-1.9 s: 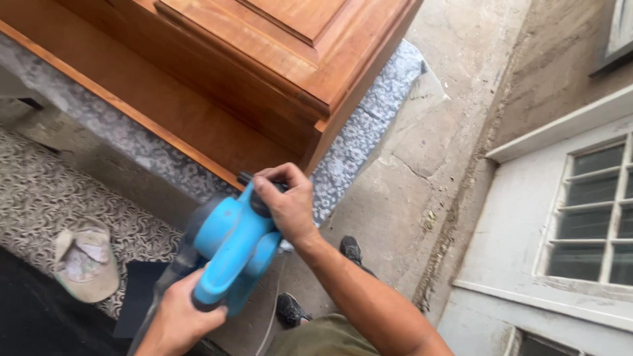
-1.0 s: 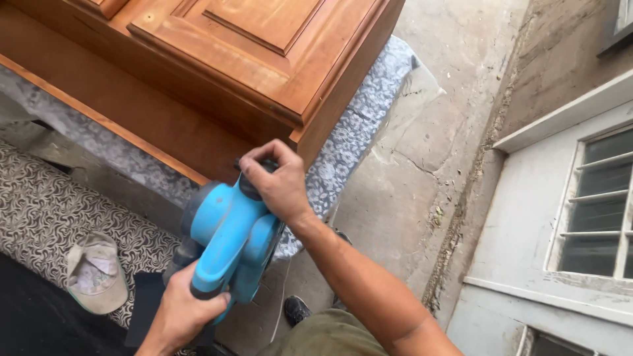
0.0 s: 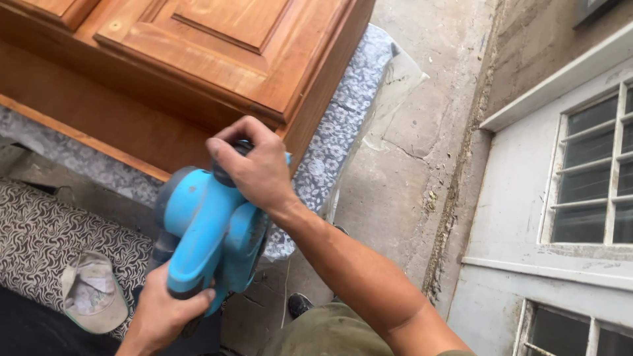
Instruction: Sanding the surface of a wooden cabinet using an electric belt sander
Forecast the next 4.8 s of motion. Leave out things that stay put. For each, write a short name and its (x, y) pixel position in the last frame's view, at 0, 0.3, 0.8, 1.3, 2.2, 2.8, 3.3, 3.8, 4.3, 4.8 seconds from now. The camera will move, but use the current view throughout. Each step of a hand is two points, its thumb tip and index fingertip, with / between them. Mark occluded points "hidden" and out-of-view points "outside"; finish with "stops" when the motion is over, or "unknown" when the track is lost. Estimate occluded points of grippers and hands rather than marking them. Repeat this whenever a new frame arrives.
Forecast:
blue electric belt sander: (213, 224) (211, 239) (193, 273) (197, 270) (208, 238) (199, 223) (188, 217) (185, 216) (200, 248) (190, 281)
left hand: (213, 293)/(208, 286) (206, 304)/(203, 297) (181, 344)/(178, 334) (178, 347)/(176, 338) (200, 303)/(196, 294) (193, 298)/(191, 289) (190, 297)/(185, 288) (187, 297)/(184, 288) (189, 314)/(185, 305) (182, 344)/(179, 333)
right hand: (215, 143)/(221, 148) (207, 166)/(220, 168) (202, 198)/(210, 202) (206, 197)/(214, 201) (213, 157)/(222, 162) (198, 139)/(210, 143) (189, 135)/(201, 137) (178, 133)/(192, 136) (203, 172)/(213, 179) (193, 204)/(202, 208)

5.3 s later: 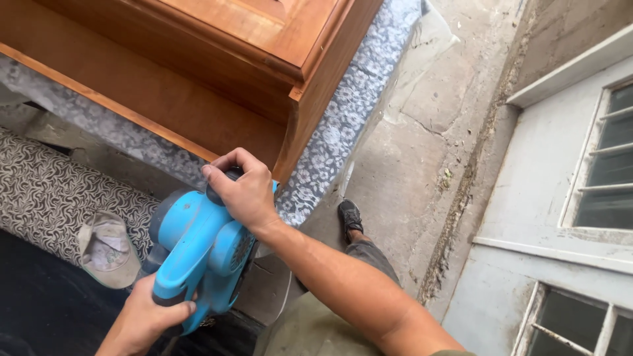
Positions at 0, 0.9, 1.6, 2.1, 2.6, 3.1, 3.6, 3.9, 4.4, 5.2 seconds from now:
blue electric belt sander: (203, 240) (210, 183) (324, 231) (419, 183) (394, 131) (390, 116) (382, 109) (385, 103) (395, 72) (403, 39)
left hand: (197, 304)/(194, 293) (224, 258)/(227, 237) (372, 266)/(353, 258) (496, 220)/(460, 205) (478, 155)/(444, 141) (466, 136)/(423, 132) (459, 131)/(415, 131) (462, 122)/(411, 127) (463, 93)/(416, 103) (475, 73)/(441, 70)
right hand: (209, 166)/(216, 170) (196, 88)/(211, 95) (296, 228)/(311, 219) (414, 171)/(409, 136) (407, 130)/(397, 97) (406, 104)/(392, 70) (400, 96)/(386, 61) (404, 89)/(390, 55) (414, 51)/(402, 16) (422, 5)/outside

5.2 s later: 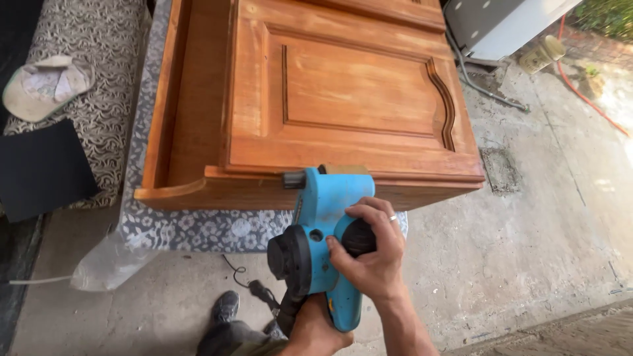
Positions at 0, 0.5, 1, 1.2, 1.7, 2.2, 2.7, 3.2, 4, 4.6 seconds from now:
blue electric belt sander: (326, 240) (251, 242) (323, 236) (380, 234) (465, 229) (357, 234) (350, 242) (428, 239) (408, 241) (293, 246)
left hand: (348, 326)/(341, 293) (293, 333)/(280, 310) (345, 326)/(317, 287) (394, 321)/(374, 294) (478, 312)/(463, 283) (383, 318)/(370, 292) (372, 324)/(355, 297) (442, 323)/(422, 292) (437, 319)/(409, 286) (332, 336)/(304, 301)
right hand: (332, 236)/(349, 211) (235, 247)/(250, 209) (334, 239)/(349, 206) (405, 231)/(422, 203) (487, 222)/(507, 201) (368, 234)/(383, 202) (366, 243)/(380, 215) (451, 233)/(466, 210) (427, 237)/(438, 211) (297, 255)/(307, 214)

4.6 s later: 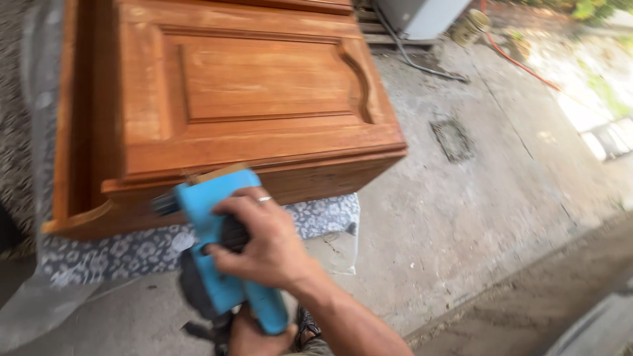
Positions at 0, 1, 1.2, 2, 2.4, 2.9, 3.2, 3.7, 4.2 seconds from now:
blue electric belt sander: (229, 247) (412, 203) (406, 198) (307, 215) (221, 239) (359, 199) (430, 188) (463, 184) (455, 160)
left hand: (296, 329)/(264, 302) (441, 274)/(418, 251) (439, 266)/(420, 246) (364, 286)/(345, 268) (287, 313)/(277, 291) (387, 278)/(374, 263) (463, 256)/(433, 234) (516, 232)/(465, 209) (508, 189)/(456, 179)
right hand: (214, 252)/(216, 208) (425, 191)/(433, 166) (423, 186)/(430, 161) (305, 204)/(308, 171) (212, 230)/(208, 191) (368, 182)/(377, 156) (443, 174)/(448, 153) (475, 180)/(476, 158) (466, 151)/(468, 134)

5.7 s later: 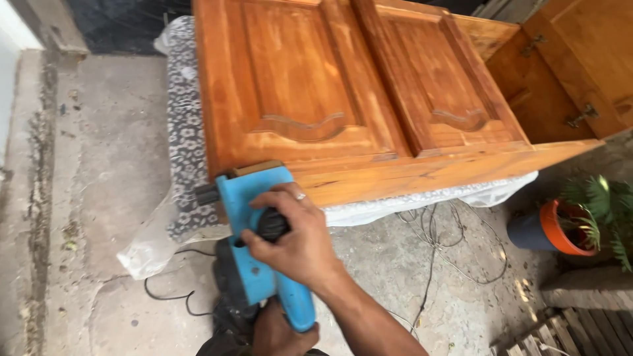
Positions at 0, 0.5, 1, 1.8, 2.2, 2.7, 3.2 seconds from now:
blue electric belt sander: (259, 242) (297, 227) (385, 213) (218, 236) (294, 219) (417, 203) (490, 175)
left hand: (316, 325)/(293, 303) (338, 311)/(317, 287) (415, 293)/(394, 266) (289, 316)/(271, 289) (335, 302)/(324, 290) (442, 276)/(419, 249) (552, 244)/(515, 214)
right hand: (247, 236)/(255, 205) (295, 213)/(305, 186) (393, 189)/(404, 171) (195, 225)/(201, 188) (291, 196)/(302, 169) (428, 177)/(437, 160) (493, 130)/(504, 113)

